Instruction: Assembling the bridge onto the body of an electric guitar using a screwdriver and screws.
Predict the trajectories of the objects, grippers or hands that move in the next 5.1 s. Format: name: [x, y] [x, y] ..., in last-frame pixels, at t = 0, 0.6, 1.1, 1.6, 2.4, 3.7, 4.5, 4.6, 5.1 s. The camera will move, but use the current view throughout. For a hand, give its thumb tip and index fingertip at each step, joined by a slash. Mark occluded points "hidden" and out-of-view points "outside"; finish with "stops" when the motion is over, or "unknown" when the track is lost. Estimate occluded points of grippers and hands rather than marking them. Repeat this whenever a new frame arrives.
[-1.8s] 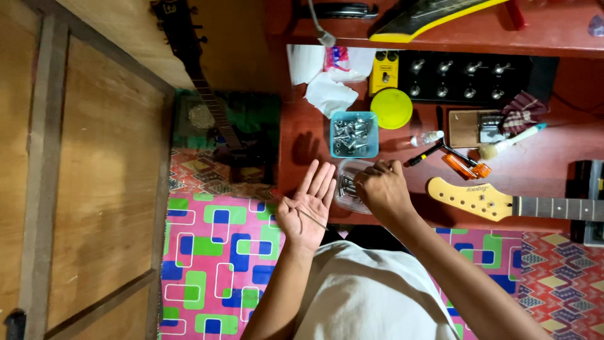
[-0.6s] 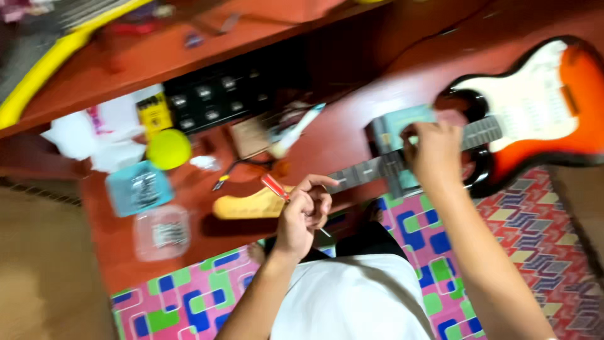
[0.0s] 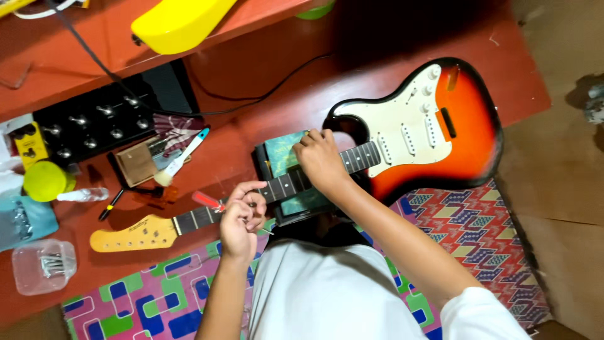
red-handled screwdriver: [221, 208] [227, 206] [234, 198] [261, 180] [324, 177] [354, 170] [422, 121] [439, 111] [444, 80]
left hand: [251, 210]/[264, 182] [257, 209]/[270, 181] [259, 200]/[273, 178] [288, 185]/[304, 167] [352, 168]/[350, 145] [381, 166]/[386, 145] [429, 128]/[431, 127] [430, 128]/[430, 121] [392, 106]/[394, 100]
right hand: [296, 151]/[298, 154] [295, 155]/[296, 154] [317, 143]/[317, 137] [380, 173]/[379, 167] [442, 97]/[433, 89] [397, 105]/[396, 104] [440, 104]/[410, 111] [449, 117]/[427, 112] [450, 75]/[443, 78]

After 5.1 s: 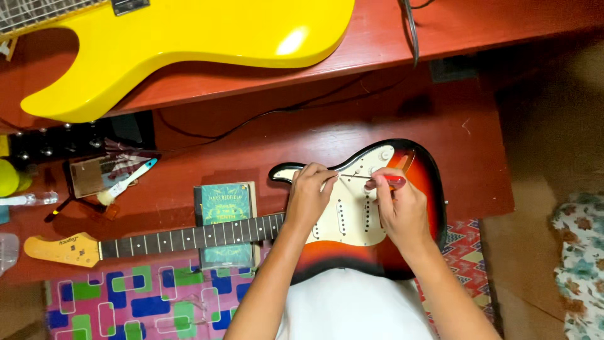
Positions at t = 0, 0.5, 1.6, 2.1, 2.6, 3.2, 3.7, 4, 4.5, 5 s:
red-handled screwdriver: [373, 179] [371, 180] [371, 182] [372, 179] [367, 179] [362, 174] [352, 171] [349, 169] [353, 178] [353, 170]
left hand: [335, 180]/[338, 175] [336, 181]/[339, 177] [335, 180]/[338, 177] [334, 180]/[338, 176] [330, 178]/[339, 174] [363, 178]/[362, 168] [342, 185]/[359, 164] [355, 176]/[354, 159] [356, 182]/[361, 171] [343, 180]/[356, 170]
right hand: [379, 178]/[373, 177] [374, 179]/[369, 179] [371, 181]/[369, 182] [374, 177]/[371, 179] [354, 171]/[370, 187] [367, 189]/[368, 155] [357, 175]/[364, 174] [350, 181]/[357, 170] [361, 185]/[366, 182] [364, 175]/[364, 167]

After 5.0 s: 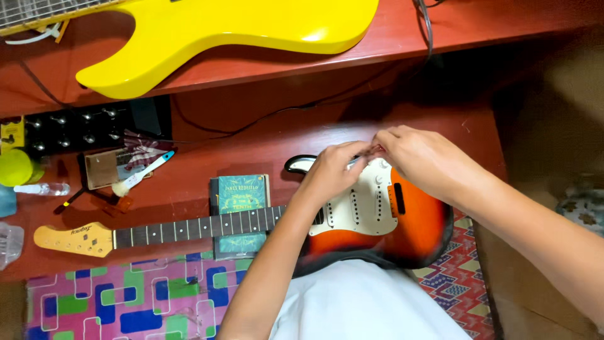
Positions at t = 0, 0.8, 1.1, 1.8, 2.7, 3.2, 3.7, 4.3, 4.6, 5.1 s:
red-handled screwdriver: [374, 151] [374, 162] [411, 153] [449, 176] [439, 154] [421, 156] [422, 157] [415, 152] [406, 149] [421, 159]
left hand: [365, 160]/[377, 151] [248, 200]/[265, 192] [248, 199]/[259, 197] [373, 150]/[377, 147] [381, 152]/[382, 149] [376, 152]/[378, 148] stops
right hand: [385, 155]/[384, 149] [366, 158]/[384, 172] [405, 146]/[419, 162] [467, 174]/[466, 175] [444, 155]/[448, 155] [423, 159]/[431, 160] [423, 162]/[431, 164] [407, 146]/[429, 161] [401, 149]/[421, 164] [425, 158]/[438, 174]

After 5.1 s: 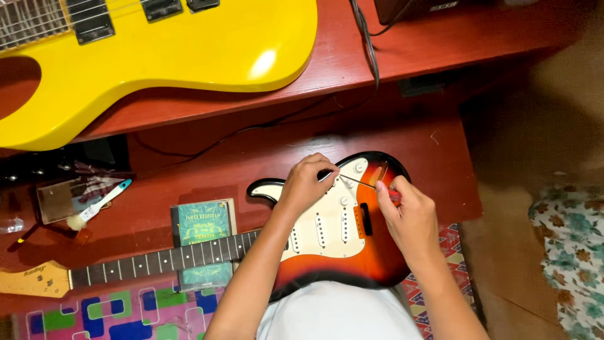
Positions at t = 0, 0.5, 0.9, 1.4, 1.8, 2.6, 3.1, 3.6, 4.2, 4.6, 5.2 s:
red-handled screwdriver: [376, 188] [373, 186] [367, 178] [380, 167] [360, 171] [357, 161] [364, 163] [354, 166] [341, 172] [144, 240] [0, 233]
left hand: [334, 175]/[337, 172] [334, 176]/[338, 173] [330, 164]/[341, 162] [375, 172]/[381, 165] [355, 169]/[363, 162] [361, 172]/[366, 170] [363, 172]/[366, 163] [355, 168]/[343, 157] [343, 178]/[347, 171] [156, 240]/[160, 223] outside/[10, 228]
right hand: [380, 188]/[394, 204] [376, 184]/[390, 200] [356, 167]/[377, 188] [375, 185]/[381, 155] [370, 180]/[372, 174] [362, 172]/[366, 156] [373, 171]/[376, 163] [367, 164]/[375, 165] [337, 166]/[358, 167] [134, 232]/[166, 231] [92, 183]/[95, 186]

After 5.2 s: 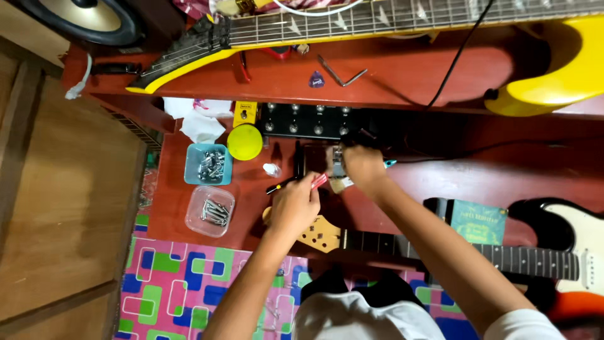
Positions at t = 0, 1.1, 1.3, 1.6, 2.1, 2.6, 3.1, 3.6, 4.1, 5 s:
red-handled screwdriver: [316, 183] [330, 163] [329, 160] [327, 156] [345, 230] outside outside outside [603, 298] outside
chrome guitar bridge: [338, 161] [342, 165] [343, 163] [347, 157] [384, 213] outside outside outside outside outside
left hand: [314, 190]/[319, 181] [328, 175]/[330, 164] [329, 170]/[328, 156] [336, 161]/[334, 153] [371, 227]/[365, 224] outside outside outside outside outside
right hand: [350, 158]/[350, 161] [345, 157]/[345, 154] [345, 168]/[344, 153] [342, 162]/[346, 146] [403, 224]/[403, 207] outside outside outside outside outside

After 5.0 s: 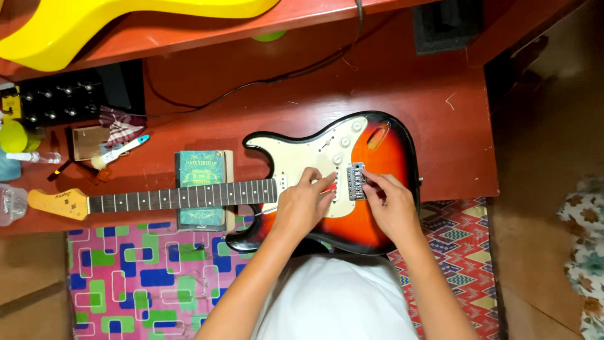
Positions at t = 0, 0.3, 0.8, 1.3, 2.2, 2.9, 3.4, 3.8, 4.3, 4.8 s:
red-handled screwdriver: [319, 194] [316, 194] [175, 247] [21, 283] outside outside outside outside [11, 212] outside
left hand: [331, 197]/[333, 178] [324, 197]/[330, 182] [178, 254]/[181, 233] [16, 293]/[29, 286] outside outside/[9, 207] outside/[8, 210] outside/[2, 198] [3, 214]/[23, 202] outside/[2, 213]
right hand: [366, 188]/[363, 172] [377, 180]/[372, 168] [183, 250]/[176, 238] outside [41, 191]/[36, 195] [10, 195]/[13, 195] [8, 197]/[12, 201] [33, 206]/[34, 212] [43, 209]/[45, 213] [18, 208]/[27, 211]

